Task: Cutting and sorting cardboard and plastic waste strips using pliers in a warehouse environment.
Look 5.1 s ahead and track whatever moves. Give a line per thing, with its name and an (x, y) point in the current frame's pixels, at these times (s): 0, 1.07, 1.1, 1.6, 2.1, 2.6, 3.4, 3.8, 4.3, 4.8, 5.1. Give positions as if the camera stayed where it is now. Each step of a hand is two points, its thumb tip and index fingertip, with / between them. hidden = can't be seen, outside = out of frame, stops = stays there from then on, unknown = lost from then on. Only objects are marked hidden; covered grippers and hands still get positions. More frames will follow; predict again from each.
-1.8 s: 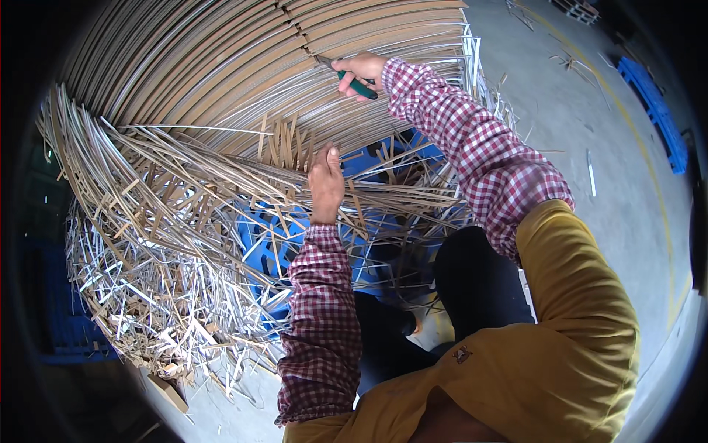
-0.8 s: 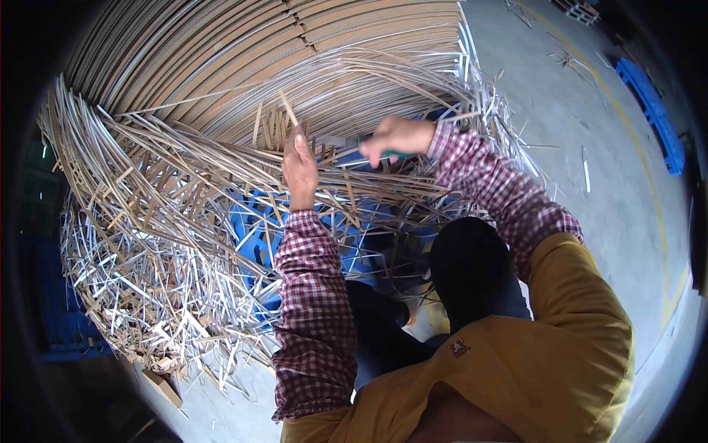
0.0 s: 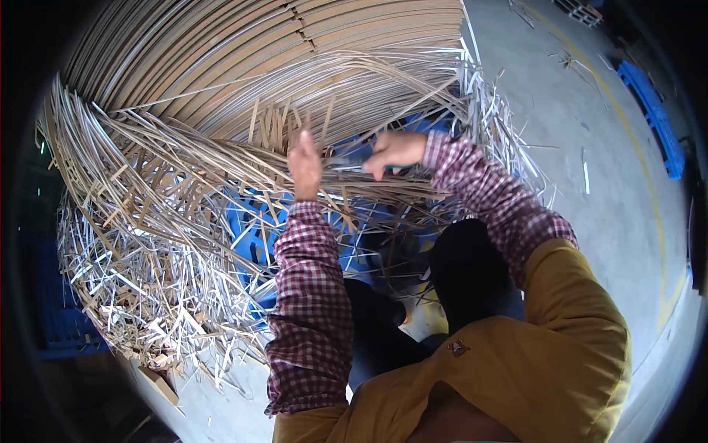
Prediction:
green-handled pliers: (371, 166) (342, 85) (340, 86) (361, 179) (344, 86) (366, 180) (338, 99) (369, 121) (361, 161) (351, 92) (364, 127)
left hand: (307, 132)/(306, 123) (311, 134)/(314, 130) (310, 135)/(313, 131) (305, 126)/(304, 110) (309, 135)/(312, 131) (325, 133)/(320, 131) (320, 135)/(316, 134) (305, 134)/(313, 136) (311, 127)/(311, 115) (315, 136)/(317, 138) (320, 125)/(317, 112)
right hand: (358, 166)/(371, 175) (329, 72)/(334, 93) (327, 72)/(331, 92) (349, 173)/(367, 186) (329, 82)/(338, 100) (359, 179)/(375, 190) (330, 94)/(336, 113) (352, 122)/(364, 137) (350, 160)/(366, 172) (339, 81)/(345, 103) (353, 132)/(368, 148)

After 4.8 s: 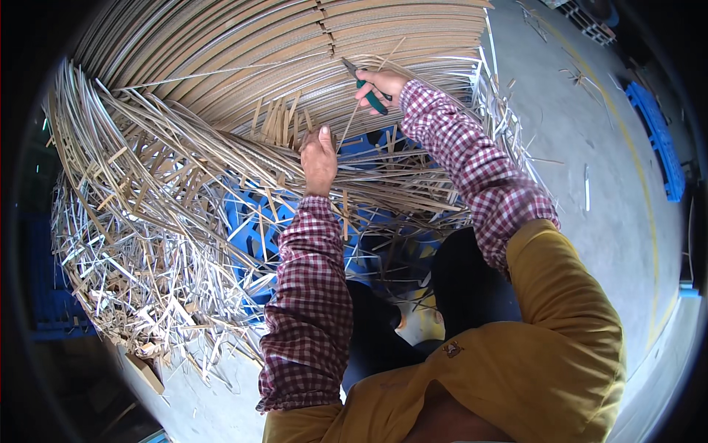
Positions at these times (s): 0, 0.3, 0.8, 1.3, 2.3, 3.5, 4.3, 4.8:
green-handled pliers: (365, 87) (375, 124) (372, 92) (377, 112) (356, 105) (385, 160) (369, 83) (381, 98)
bunch of long cardboard strips: (303, 173) (304, 175) (310, 174) (299, 177) (306, 175) (318, 171) (312, 177) (307, 178)
left hand: (324, 128)/(325, 131) (331, 118)/(329, 105) (339, 134)/(336, 137) (320, 142)/(318, 144) (332, 135)/(328, 128) (349, 124)/(345, 110) (338, 140)/(337, 136) (331, 139)/(326, 128)
right hand: (354, 75)/(357, 97) (363, 128)/(377, 145) (358, 87)/(368, 106) (364, 115)/(371, 130) (351, 114)/(361, 130) (380, 168)/(391, 182) (358, 92)/(366, 107) (371, 93)/(375, 112)

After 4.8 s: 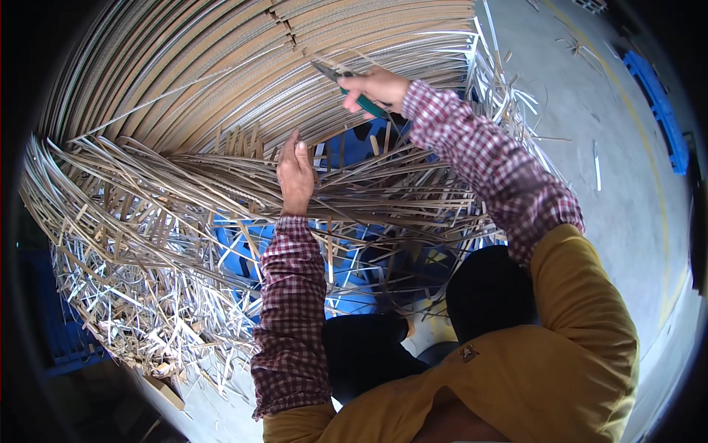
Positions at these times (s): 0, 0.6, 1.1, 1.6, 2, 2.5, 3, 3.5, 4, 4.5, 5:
green-handled pliers: (352, 89) (331, 79) (359, 106) (365, 177) (359, 85) (346, 83) (352, 125) (339, 86) (341, 85) (351, 120) (351, 88)
left hand: (302, 143)/(296, 131) (300, 142)/(297, 130) (302, 150)/(299, 142) (307, 135)/(303, 118) (301, 154)/(299, 145) (299, 153)/(297, 144) (306, 155)/(308, 149) (301, 154)/(302, 146) (295, 147)/(292, 130) (293, 152)/(291, 133) (309, 158)/(310, 150)
right hand: (339, 84)/(349, 106) (318, 79)/(328, 100) (351, 116)/(361, 132) (359, 184)/(375, 194) (346, 76)/(353, 99) (336, 83)/(342, 103) (355, 139)/(370, 151) (332, 94)/(348, 111) (333, 97)/(344, 112) (342, 134)/(353, 148) (339, 82)/(351, 101)

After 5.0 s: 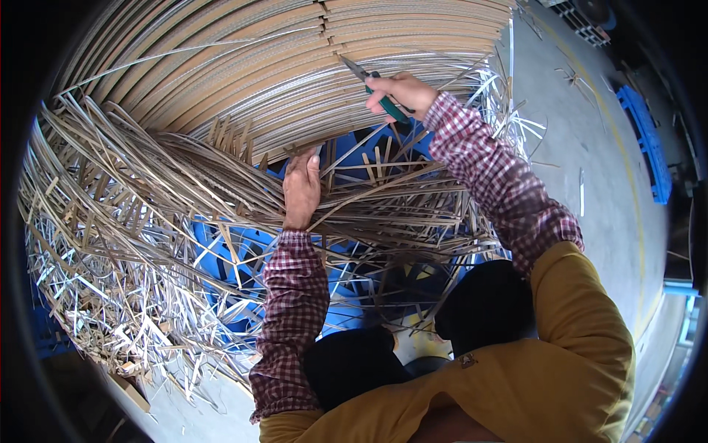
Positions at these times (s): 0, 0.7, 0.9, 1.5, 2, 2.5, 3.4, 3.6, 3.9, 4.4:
green-handled pliers: (374, 90) (368, 90) (370, 89) (379, 89) (417, 99) (424, 186) (381, 173) (381, 97) (357, 137) (370, 93)
bunch of long cardboard strips: (285, 202) (286, 204) (286, 203) (286, 202) (284, 203) (300, 198) (297, 203) (302, 203) (300, 204) (294, 201)
left hand: (315, 158)/(315, 149) (310, 158)/(310, 150) (310, 158)/(310, 150) (307, 157)/(308, 149) (302, 159)/(305, 150) (329, 148)/(329, 130) (324, 156)/(324, 147) (325, 158)/(324, 149) (321, 142)/(318, 124) (314, 152)/(311, 144)
right hand: (365, 81)/(370, 104) (362, 77)/(363, 100) (359, 76)/(361, 96) (371, 77)/(371, 98) (411, 84)/(408, 108) (419, 176)/(426, 198) (383, 177)/(395, 190) (365, 99)/(375, 117) (356, 147)/(371, 161) (358, 92)/(367, 114)

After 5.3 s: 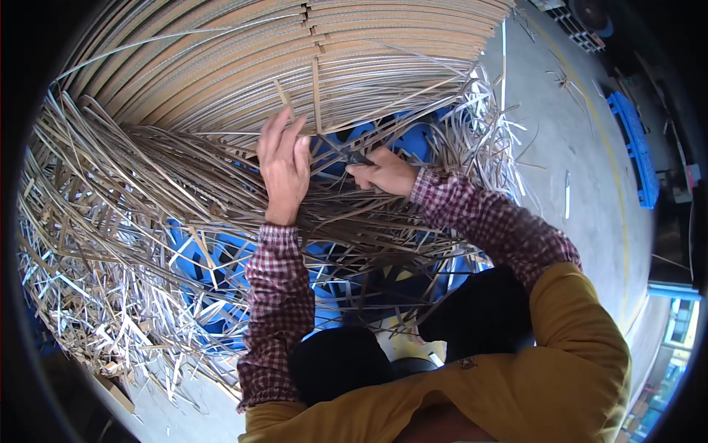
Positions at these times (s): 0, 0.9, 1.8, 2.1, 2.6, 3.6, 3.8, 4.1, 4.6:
green-handled pliers: (354, 158) (364, 167) (356, 99) (350, 126) (351, 93) (358, 146) (364, 158) (358, 96) (350, 105)
left hand: (303, 136)/(301, 124) (292, 148)/(286, 126) (302, 158)/(299, 151) (288, 145)/(281, 128) (300, 159)/(298, 155) (302, 146)/(296, 131) (307, 150)/(306, 146) (308, 153)/(306, 148) (299, 140)/(300, 132)
right hand: (348, 163)/(366, 180) (365, 181)/(380, 192) (343, 97)/(353, 117) (342, 137)/(359, 156) (341, 93)/(349, 114) (358, 162)/(377, 181) (375, 168)/(383, 184) (351, 85)/(354, 110) (341, 109)/(347, 125)

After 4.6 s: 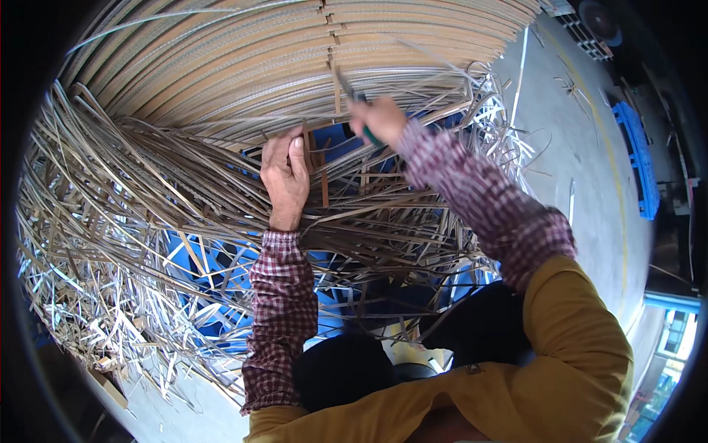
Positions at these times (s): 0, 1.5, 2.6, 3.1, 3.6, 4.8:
green-handled pliers: (356, 104) (373, 109) (371, 113) (384, 213) hidden hidden
bunch of long cardboard strips: (274, 197) (294, 211) (291, 207) (291, 205) stops
left hand: (301, 141)/(302, 132) (335, 186)/(328, 184) (314, 154)/(309, 142) (325, 143)/(322, 125) (324, 151)/(318, 130) (389, 126)/(402, 97)
right hand: (347, 109)/(351, 126) (363, 103)/(370, 128) (361, 108)/(370, 130) (379, 205)/(398, 219) (375, 213)/(394, 220) (469, 91)/(474, 101)

